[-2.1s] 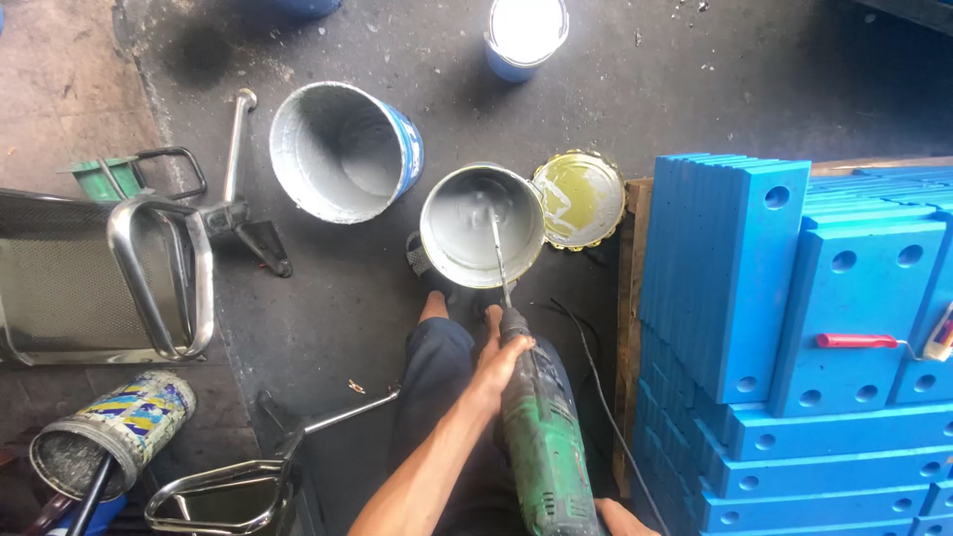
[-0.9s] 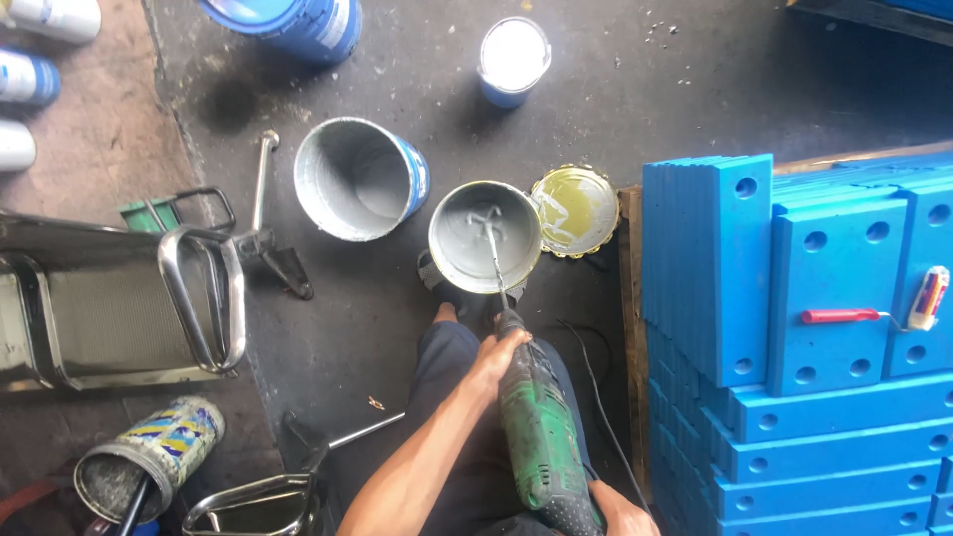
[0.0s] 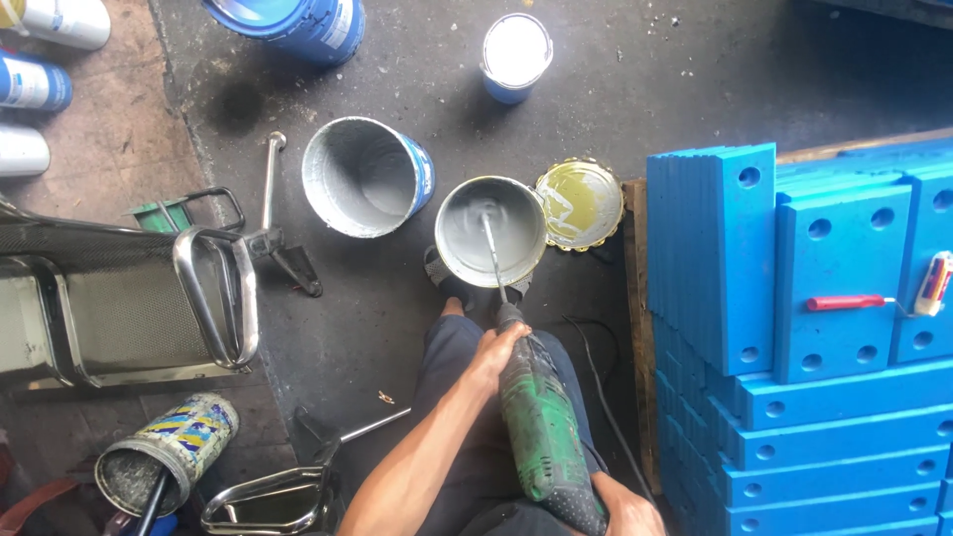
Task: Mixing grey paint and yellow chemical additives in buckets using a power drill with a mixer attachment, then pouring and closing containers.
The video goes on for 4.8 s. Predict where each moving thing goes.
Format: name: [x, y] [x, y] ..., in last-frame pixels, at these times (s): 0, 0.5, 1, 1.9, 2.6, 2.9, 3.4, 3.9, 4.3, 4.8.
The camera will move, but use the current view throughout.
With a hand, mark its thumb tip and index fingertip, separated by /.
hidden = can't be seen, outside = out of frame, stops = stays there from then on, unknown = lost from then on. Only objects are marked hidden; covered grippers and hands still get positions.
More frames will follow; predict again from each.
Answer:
green power drill with mixer attachment: [538, 411] [533, 405] [532, 404] [533, 407] [531, 411] [531, 415] [521, 469] [499, 473] stops
left hand: [526, 328]/[528, 335] [526, 324]/[529, 331] [528, 327]/[531, 328] [529, 327]/[526, 329] [526, 331]/[527, 336] [526, 333]/[526, 338] [528, 392]/[514, 385] [518, 408]/[508, 404] [518, 402]/[506, 395] [524, 407]/[519, 403]
right hand: [572, 516]/[579, 477] [560, 511]/[569, 466] [548, 510]/[568, 475] [547, 514]/[567, 468] [551, 518]/[567, 472] [552, 519]/[568, 474] outside outside outside outside

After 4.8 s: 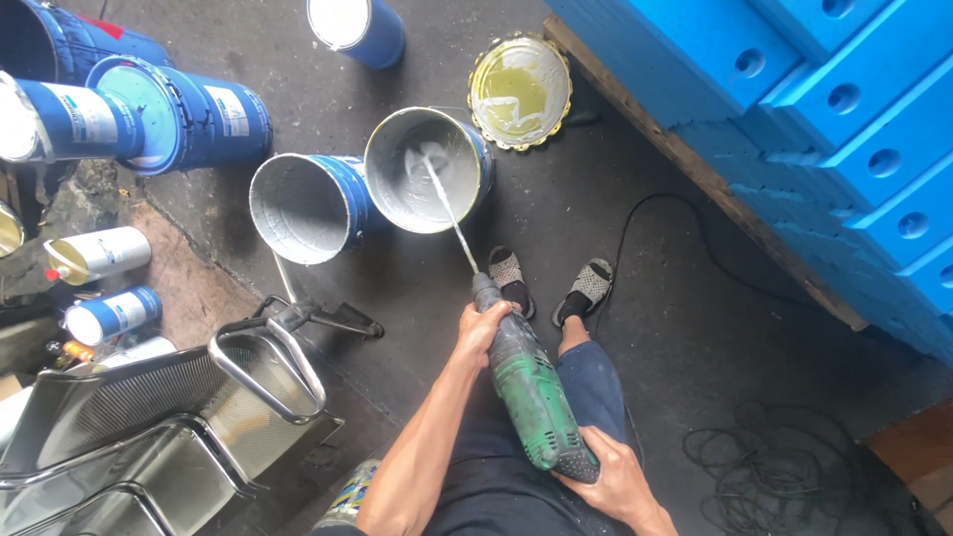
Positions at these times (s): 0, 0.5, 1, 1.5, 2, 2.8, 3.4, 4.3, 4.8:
green power drill with mixer attachment: [524, 378] [522, 375] [525, 376] [535, 382] [581, 396] [578, 382] [571, 380] stops
left hand: [509, 306]/[512, 307] [504, 302]/[493, 302] [509, 306]/[499, 302] [519, 313]/[505, 308] [567, 339]/[548, 330] [564, 330]/[546, 316] [557, 326]/[545, 313] stops
right hand: [556, 472]/[572, 436] [564, 467]/[573, 433] [563, 468]/[572, 433] [579, 471]/[584, 434] [648, 481]/[635, 437] [639, 452]/[630, 419] [630, 468]/[629, 425] [636, 467]/[623, 425] [639, 465]/[627, 423]

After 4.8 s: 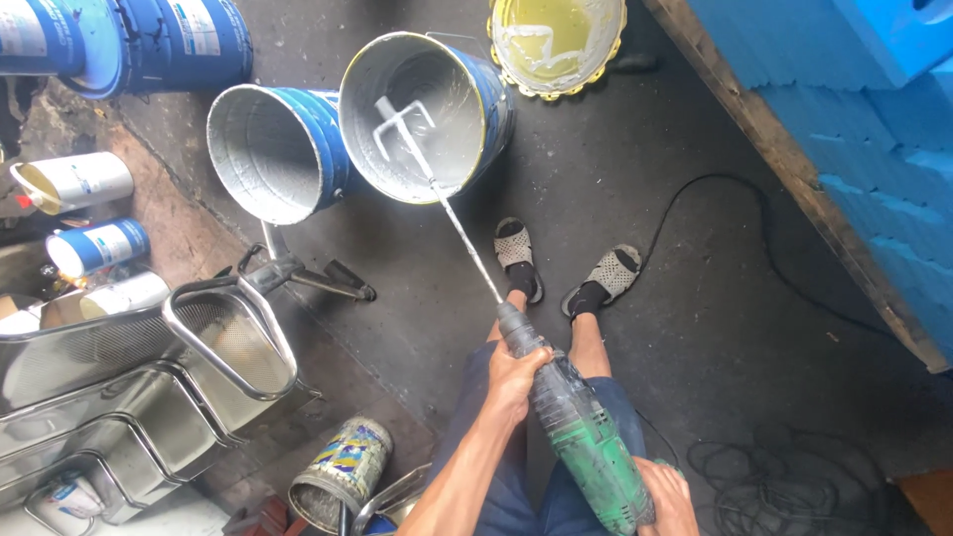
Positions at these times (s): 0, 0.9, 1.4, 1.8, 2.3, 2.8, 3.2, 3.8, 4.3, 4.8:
green power drill with mixer attachment: [569, 412] [568, 398] [572, 390] [575, 387] [581, 399] [616, 324] [713, 20] outside outside outside
left hand: [551, 352]/[541, 339] [544, 339]/[537, 323] [551, 330]/[535, 312] [552, 325]/[538, 314] [552, 336]/[533, 314] [597, 246]/[559, 216] outside outside outside outside
right hand: [642, 515]/[635, 463] [640, 491]/[639, 444] [644, 477]/[638, 434] [650, 470]/[641, 430] [647, 459]/[647, 424] [686, 400]/[703, 361] [716, 218]/[737, 191] [845, 3]/outside outside outside

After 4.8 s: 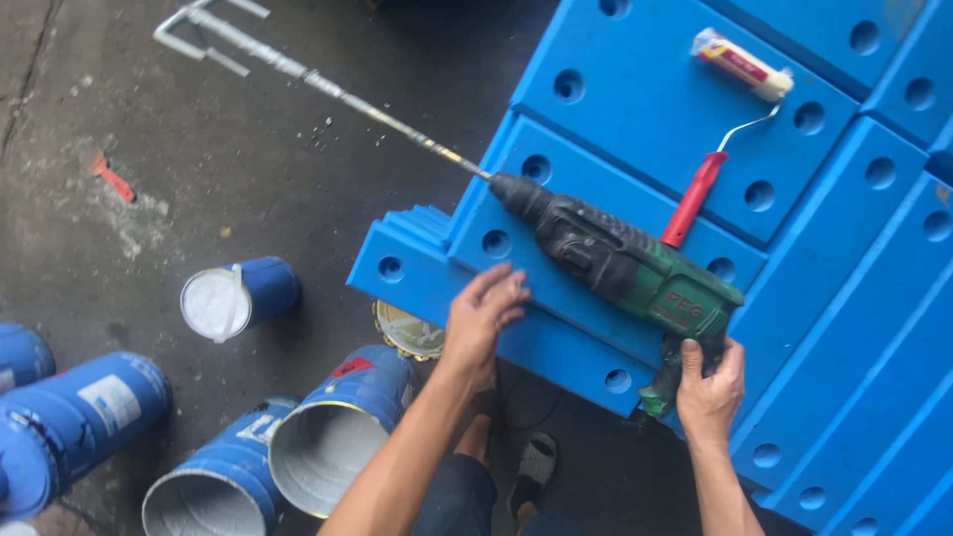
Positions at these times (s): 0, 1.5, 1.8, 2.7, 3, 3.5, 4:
blue paint bucket with yellow rim: [340, 439] [405, 387] [402, 385] [372, 407] [365, 413] [330, 423] [188, 496]
left hand: [512, 289]/[511, 267] outside outside outside/[323, 528] [325, 522]/[329, 517] [335, 528]/[348, 524] [370, 448]/[381, 434]
right hand: [681, 341]/[714, 338] [457, 297]/[467, 302] [460, 286]/[472, 290] [503, 377]/[514, 364] [500, 389]/[511, 379] [480, 401]/[489, 391] [434, 425]/[441, 417]

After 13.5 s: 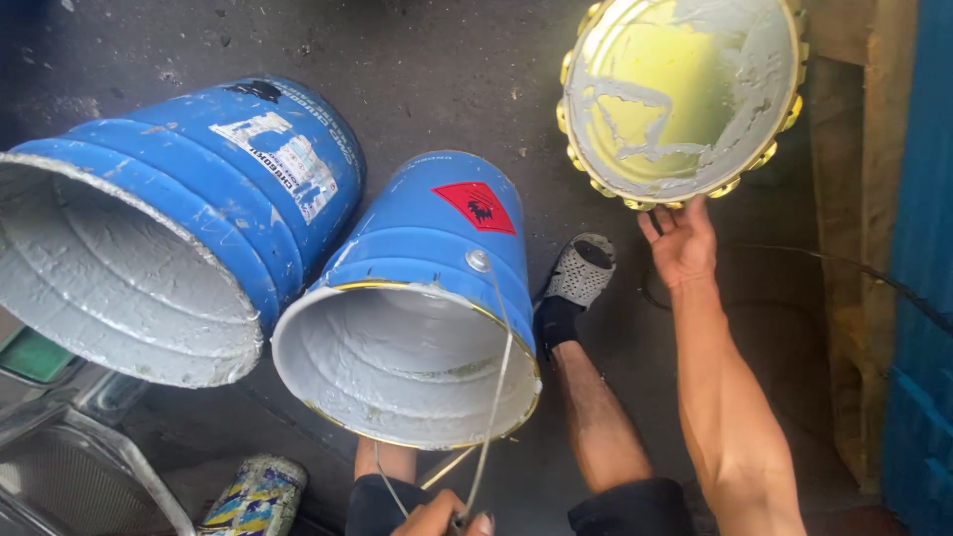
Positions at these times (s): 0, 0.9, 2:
blue paint bucket with yellow rim: [417, 313] [340, 416] outside
yellow and blue bucket lid: [682, 92] [595, 389] hidden
left hand: [488, 524]/[461, 523] outside outside
right hand: [703, 195]/[682, 184] outside unknown

